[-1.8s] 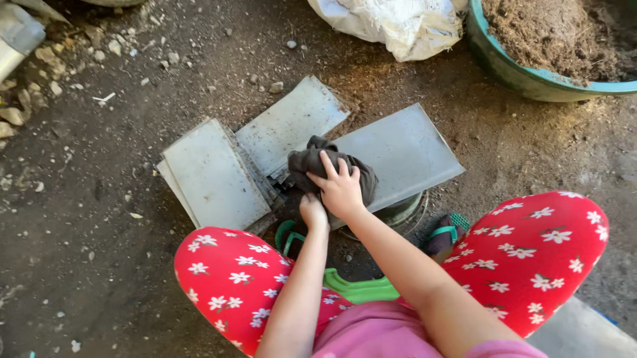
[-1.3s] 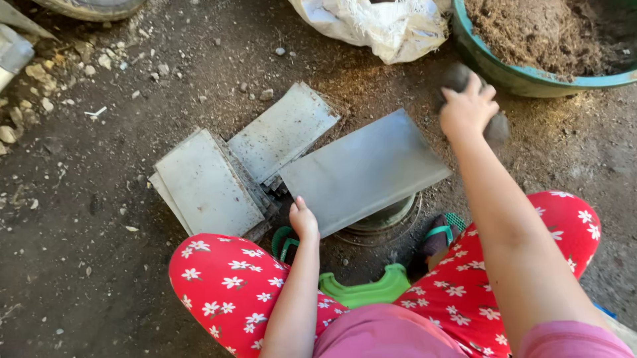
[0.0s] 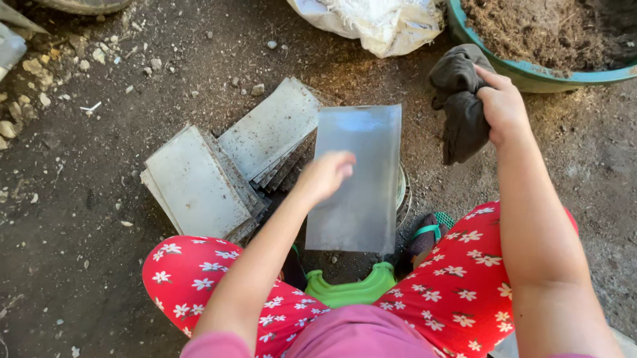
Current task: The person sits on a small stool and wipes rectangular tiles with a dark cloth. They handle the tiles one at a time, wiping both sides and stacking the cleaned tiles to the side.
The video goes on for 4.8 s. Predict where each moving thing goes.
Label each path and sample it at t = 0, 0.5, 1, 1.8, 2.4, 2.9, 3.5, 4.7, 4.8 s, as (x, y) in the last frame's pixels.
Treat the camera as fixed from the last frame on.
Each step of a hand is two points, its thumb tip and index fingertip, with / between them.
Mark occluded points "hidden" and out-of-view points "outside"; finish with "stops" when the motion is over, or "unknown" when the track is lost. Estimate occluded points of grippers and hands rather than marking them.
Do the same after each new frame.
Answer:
dark cloth: (461, 101) (459, 100) (344, 141) (426, 107) (413, 146) (392, 66) (426, 108) (368, 163) (367, 178)
gray rectangular tile: (354, 179) (351, 184) (354, 183) (349, 183) (339, 176) (322, 151) (316, 138) (301, 69) (331, 75)
left hand: (346, 171)/(350, 160) (346, 103)/(346, 105) (276, 182)/(276, 188) (272, 191)/(276, 196) (270, 189)/(273, 195) (254, 157)/(251, 154) (242, 161)/(244, 163) (238, 161)/(241, 152) (257, 158)/(263, 147)
right hand: (478, 94)/(473, 68) (472, 97)/(465, 65) (341, 159)/(325, 146) (415, 103)/(406, 91) (404, 157)/(394, 141) (407, 68)/(382, 46) (441, 86)/(426, 76) (350, 181)/(347, 151) (357, 159)/(361, 131)

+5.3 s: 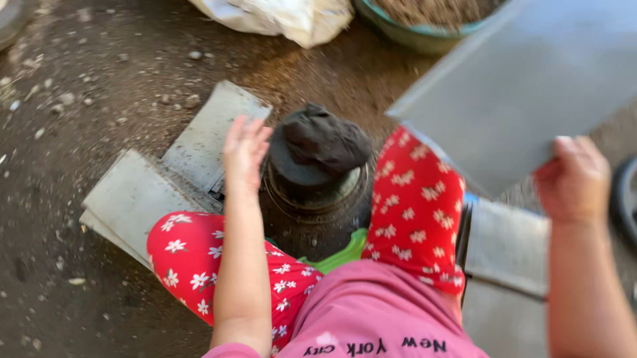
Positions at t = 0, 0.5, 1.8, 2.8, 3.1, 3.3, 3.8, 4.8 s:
dark cloth: (323, 139) (323, 139) (325, 130) (328, 129) (326, 131) (325, 132) (325, 132) (311, 137)
gray rectangular tile: (532, 85) (581, 354) hidden hidden hidden hidden hidden hidden
gray rectangular tile: (142, 204) (142, 204) (142, 204) (161, 200) (118, 170) (125, 122) (186, 148) (294, 156)
left hand: (250, 129)/(243, 116) (195, 151)/(193, 142) (217, 217)/(213, 215) (202, 209)/(201, 210) (165, 193)/(149, 196) (163, 165)/(158, 171) (187, 178)/(178, 177) (264, 204)/(263, 199)
right hand: (560, 146)/(559, 155) outside (297, 147)/(287, 142) (296, 147)/(287, 141) (295, 147)/(287, 140) (295, 147)/(287, 141) (295, 153)/(286, 137) (300, 152)/(289, 137)

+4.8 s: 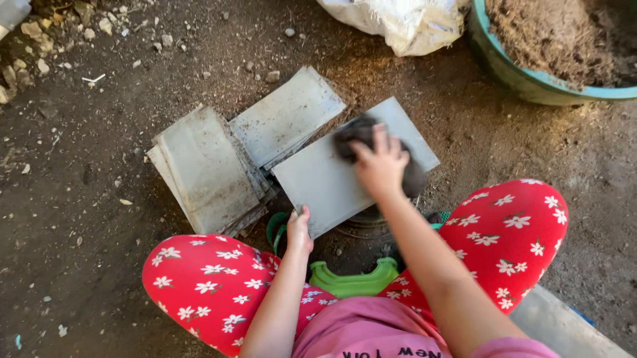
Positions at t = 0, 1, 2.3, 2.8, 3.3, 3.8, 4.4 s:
dark cloth: (376, 154) (422, 106) (478, 69) (459, 89) (331, 169) (439, 104) (345, 164)
gray rectangular tile: (353, 169) (351, 168) (346, 163) (346, 180) (374, 147) (366, 155) (370, 157)
left hand: (306, 204)/(307, 197) (289, 187)/(291, 183) (380, 113)/(381, 81) (316, 128)/(291, 131) (316, 177)/(299, 177) (309, 178)/(300, 180) (303, 178)/(298, 181)
right hand: (361, 167)/(355, 148) (405, 109)/(399, 100) (483, 71)/(476, 46) (461, 85)/(455, 62) (308, 182)/(295, 169) (427, 104)/(415, 89) (326, 180)/(311, 165)

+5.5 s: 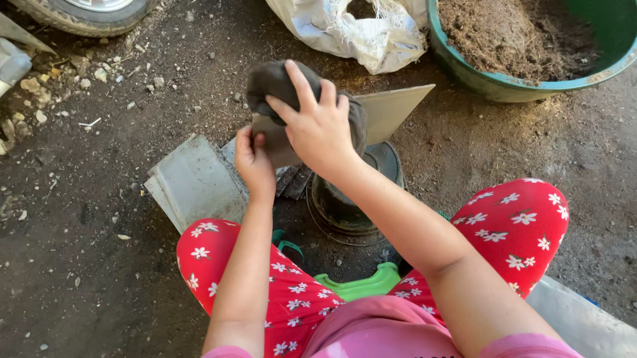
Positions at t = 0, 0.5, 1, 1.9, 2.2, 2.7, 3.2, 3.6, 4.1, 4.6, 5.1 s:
dark cloth: (304, 107) (449, 120) (346, 106) (440, 140) (441, 138) (350, 123) (434, 85) (441, 107) (392, 130) (339, 171) (414, 115)
gray rectangular tile: (343, 124) (327, 134) (353, 131) (344, 166) (345, 164) (356, 127) (350, 142) (350, 167) (350, 178) (354, 176) (357, 179)
left hand: (259, 132)/(258, 124) (257, 150)/(255, 144) (277, 152)/(277, 148) (311, 189)/(288, 171) (315, 220)/(324, 194) (298, 167)/(300, 162) (296, 182)/(298, 168) (295, 159)/(301, 154) (281, 184)/(288, 188) (296, 206)/(299, 205) (299, 203)/(297, 203)
right hand: (298, 122)/(276, 102) (457, 98)/(448, 83) (342, 118)/(324, 108) (452, 128)/(443, 111) (451, 132)/(443, 114) (357, 155)/(339, 144) (429, 79)/(421, 63) (463, 89)/(456, 65) (404, 108)/(401, 97) (333, 189)/(320, 170) (405, 113)/(394, 103)

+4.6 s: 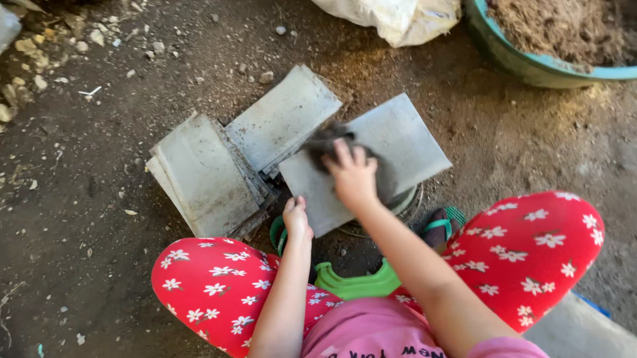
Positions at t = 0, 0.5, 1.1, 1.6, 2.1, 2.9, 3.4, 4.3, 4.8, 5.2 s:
dark cloth: (348, 161) (438, 103) (468, 115) (490, 87) (478, 87) (329, 178) (462, 109) (470, 140) (339, 49) (430, 67)
gray rectangular tile: (364, 164) (367, 167) (358, 167) (361, 165) (349, 173) (372, 168) (369, 172) (357, 167) (351, 130) (336, 141)
left hand: (301, 193)/(305, 191) (305, 190)/(303, 189) (301, 200)/(303, 201) (366, 160)/(353, 175) (371, 111)/(354, 97) (298, 188)/(298, 193) (300, 191)/(300, 196) (289, 183)/(287, 188) (275, 141)/(274, 140) (264, 155)/(265, 160)
right hand: (341, 180)/(328, 158) (428, 101)/(415, 88) (455, 104)/(446, 90) (527, 65)/(525, 41) (511, 60)/(505, 40) (307, 195)/(297, 183) (443, 103)/(440, 96) (465, 130)/(462, 118) (353, 101)/(330, 73) (436, 83)/(424, 66)

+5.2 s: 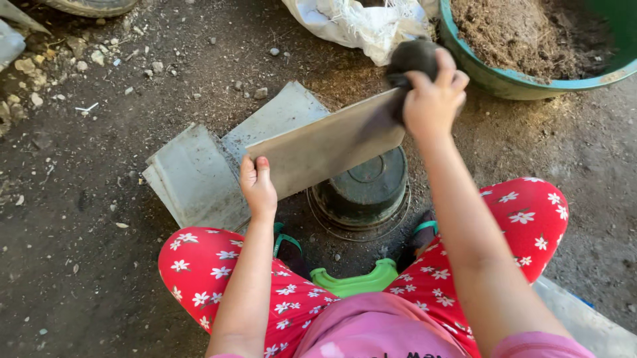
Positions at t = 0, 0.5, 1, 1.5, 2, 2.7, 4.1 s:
dark cloth: (411, 78) (420, 115) (331, 178) (374, 164) (363, 169) (363, 169) (378, 158)
gray rectangular tile: (328, 144) (315, 108) (317, 70) (315, 73) outside outside hidden
left hand: (260, 158)/(261, 163) (233, 161)/(235, 171) (248, 152)/(241, 145) (242, 152)/(246, 140) (314, 142)/(313, 140) (270, 145)/(269, 142) (277, 162)/(258, 168)
right hand: (417, 90)/(406, 75) (447, 89)/(434, 83) (351, 141)/(340, 137) (347, 161)/(351, 130) outside outside (354, 165)/(348, 147)

